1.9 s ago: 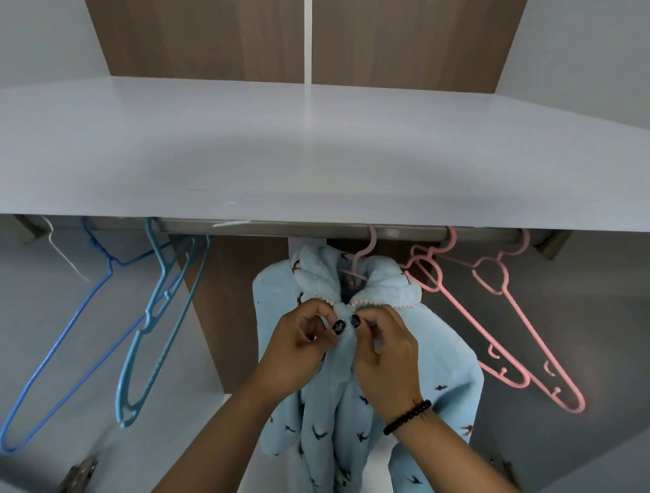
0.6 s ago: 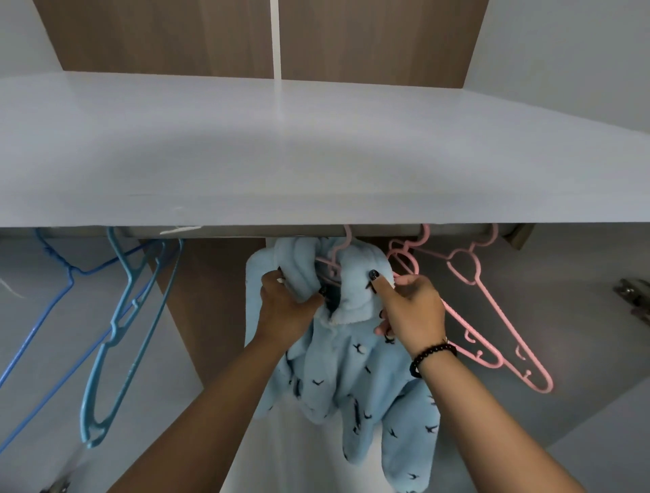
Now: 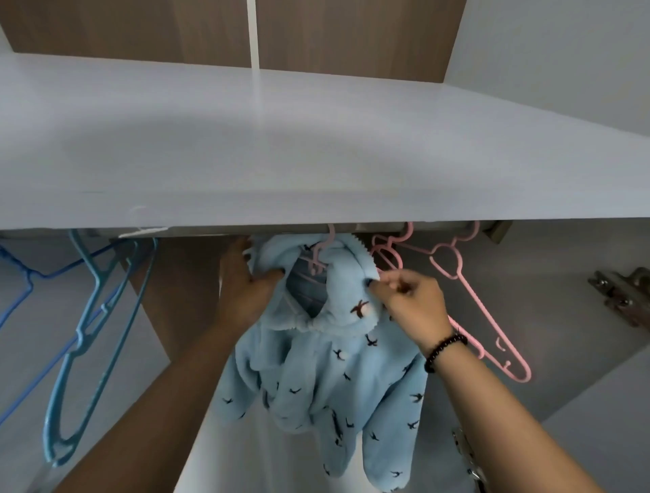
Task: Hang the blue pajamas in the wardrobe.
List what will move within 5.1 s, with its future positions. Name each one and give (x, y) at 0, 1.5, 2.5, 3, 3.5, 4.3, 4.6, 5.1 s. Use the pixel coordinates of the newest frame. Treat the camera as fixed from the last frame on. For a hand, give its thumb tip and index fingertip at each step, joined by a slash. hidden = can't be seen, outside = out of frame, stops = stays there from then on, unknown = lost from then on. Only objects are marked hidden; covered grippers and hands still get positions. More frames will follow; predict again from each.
light blue pajama top: (325, 356) (328, 366) (317, 367) stops
left hand: (286, 268)/(258, 242) (257, 252)/(268, 259) (277, 425)/(288, 428) outside outside unknown
right hand: (368, 280)/(372, 286) (382, 306)/(387, 309) (407, 436)/(404, 439) outside unknown

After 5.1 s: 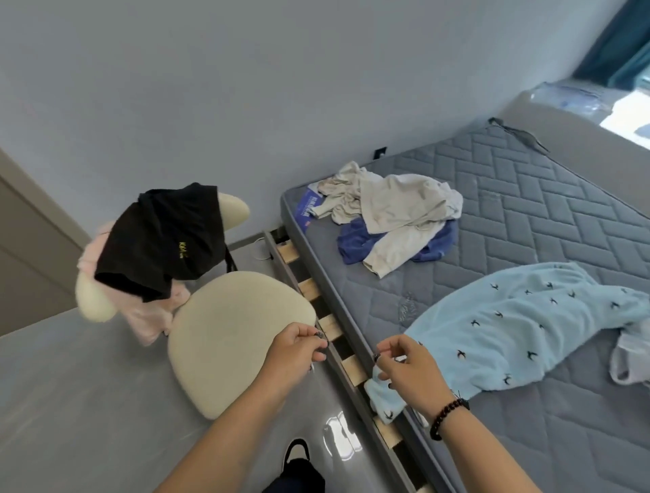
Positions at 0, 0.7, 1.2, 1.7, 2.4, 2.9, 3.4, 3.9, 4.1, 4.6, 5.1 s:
light blue pajama pants: (508, 325) (508, 325) (494, 330) (512, 313) (463, 268) (424, 334) (319, 414) outside hidden hidden hidden
left hand: (317, 338)/(322, 334) (398, 349)/(396, 347) (407, 361)/(392, 343) (436, 330)/(444, 319) (428, 238)/(437, 253) (411, 281)/(409, 278) (338, 464)/(326, 403) unknown
right hand: (382, 354)/(377, 348) (442, 366)/(441, 364) (430, 377)/(429, 376) (475, 309)/(462, 327) (505, 234)/(507, 226) (460, 295)/(455, 312) (333, 358)/(318, 358) outside unknown

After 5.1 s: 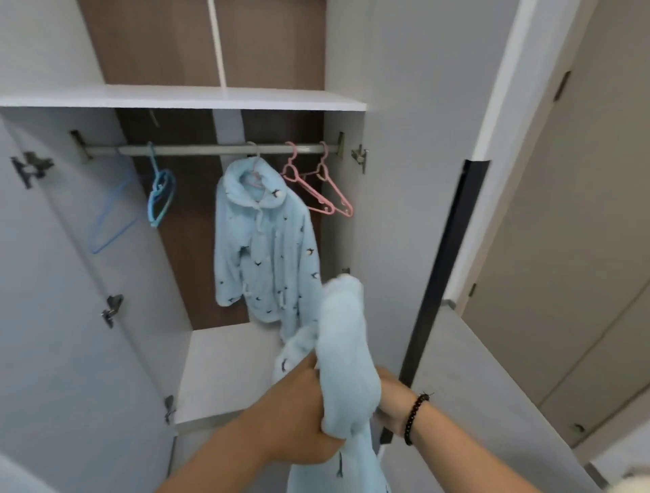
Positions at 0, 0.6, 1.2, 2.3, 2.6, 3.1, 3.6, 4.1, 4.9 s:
light blue pajama pants: (340, 381) (266, 323) (190, 277) (139, 245) (114, 252) (87, 256) (96, 279) (115, 298) (182, 292)
dark blue wire hanger: (122, 203) (122, 203) (122, 203) (122, 203) (126, 198) (124, 193) (144, 207) (233, 234) (265, 223)
left hand: (353, 415)/(380, 384) (253, 303)/(251, 280) (192, 242)/(197, 234) (132, 226)/(126, 221) (113, 237)/(106, 231) (101, 245)/(88, 235) (105, 255)/(100, 248) (128, 276)/(131, 266) (178, 253)/(173, 239)
right hand: (339, 381)/(338, 384) (270, 271)/(271, 264) (239, 276)/(242, 245) (138, 180)/(138, 173) (96, 195)/(115, 199) (109, 182)/(105, 180) (146, 198)/(147, 210) (234, 216)/(228, 216) (269, 201)/(267, 204)

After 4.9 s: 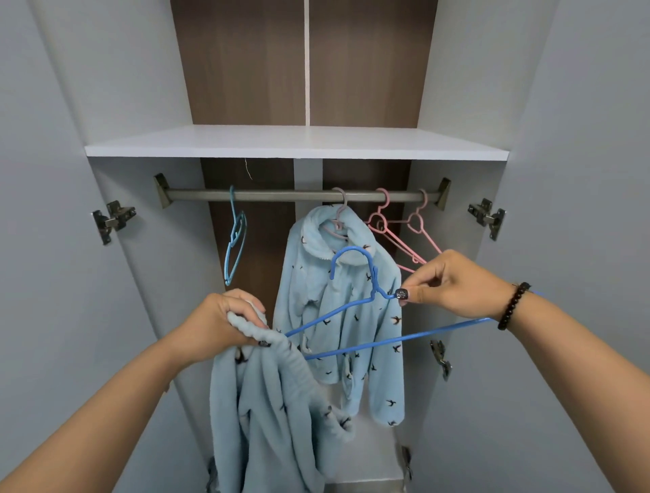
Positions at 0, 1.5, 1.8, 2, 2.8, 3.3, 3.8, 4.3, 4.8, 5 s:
light blue pajama pants: (269, 417) (255, 368) (259, 357) (256, 360) (300, 370) (283, 395) (273, 398) (284, 403) (289, 403) (281, 399)
dark blue wire hanger: (374, 310) (292, 258) (287, 227) (264, 219) (264, 296) (317, 331) (307, 317) (311, 306) (299, 305) (285, 302)
left hand: (265, 350)/(262, 335) (269, 261)/(272, 268) (262, 232)/(266, 240) (241, 229)/(248, 237) (245, 303)/(255, 304) (299, 330)/(296, 342) (286, 315)/(287, 321) (238, 336)/(232, 333) (248, 305)/(239, 325) (239, 306)/(228, 325)
right hand: (396, 294)/(393, 297) (371, 294)/(369, 276) (301, 333)/(301, 317) (305, 374)/(293, 347) (409, 274)/(402, 266) (359, 266)/(341, 258) (321, 311)/(325, 318) (330, 306)/(324, 311) (339, 319)/(338, 318) (367, 320)/(366, 318)

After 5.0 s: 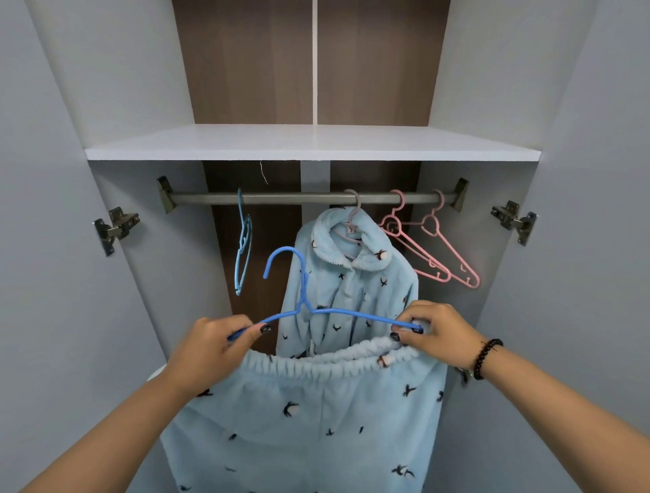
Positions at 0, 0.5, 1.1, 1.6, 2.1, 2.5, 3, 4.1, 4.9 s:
light blue pajama top: (347, 295) (347, 295) (347, 295) (347, 295) (347, 295) (347, 295) (347, 295) (347, 295) (347, 210)
light blue pajama pants: (310, 427) (316, 430) (358, 420) (343, 426) (251, 393) (189, 348) (188, 300) (222, 282) (212, 313)
dark blue wire hanger: (305, 315) (332, 316) (344, 314) (328, 359) (223, 323) (180, 276) (188, 235) (218, 231) (220, 222)
light blue plastic hanger: (244, 247) (244, 247) (244, 247) (244, 247) (244, 247) (237, 241) (241, 241) (300, 248) (351, 284)
left hand: (261, 325)/(248, 345) (269, 344)/(255, 349) (279, 334)/(285, 328) (316, 342)/(325, 335) (222, 332)/(231, 332) (182, 282)/(187, 288) (187, 237)/(198, 239) (225, 237)/(227, 239) (317, 220)/(325, 217)
right hand: (395, 334)/(394, 333) (368, 320)/(366, 331) (387, 324)/(386, 343) (356, 371)/(339, 374) (296, 290)/(287, 287) (212, 250)/(227, 251) (220, 232)/(232, 238) (299, 244)/(297, 244) (358, 280)/(358, 286)

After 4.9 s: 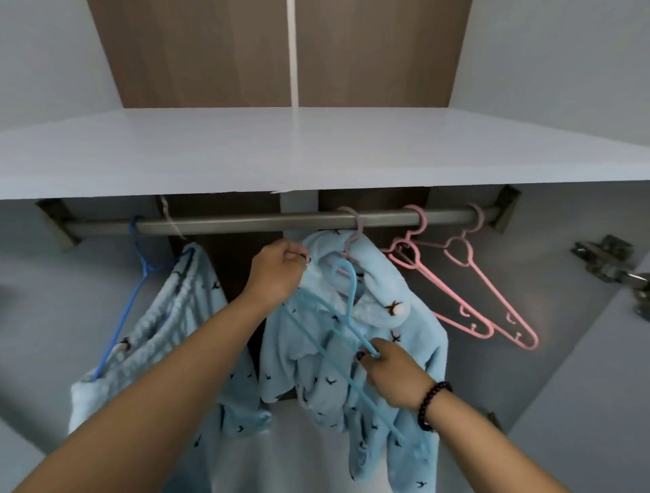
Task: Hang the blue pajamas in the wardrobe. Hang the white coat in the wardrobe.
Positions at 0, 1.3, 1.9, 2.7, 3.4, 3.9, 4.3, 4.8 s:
light blue pajama top: (350, 351) (235, 365) (156, 387) (196, 366) (196, 366) (196, 366) hidden hidden
pink plastic hanger: (347, 247) (198, 224) (167, 237) (174, 235) (174, 235) hidden hidden hidden
light blue plastic hanger: (350, 351) (382, 391) (318, 297) (291, 288) (287, 281) (287, 281) hidden hidden
left hand: (298, 258)/(309, 254) (212, 251)/(218, 264) (181, 284)/(162, 272) (246, 309)/(238, 281) (352, 369)/(364, 357) outside outside unknown
right hand: (362, 353)/(363, 364) (417, 374)/(421, 394) (325, 294)/(335, 320) (288, 291)/(289, 300) (413, 385)/(407, 364) outside unknown

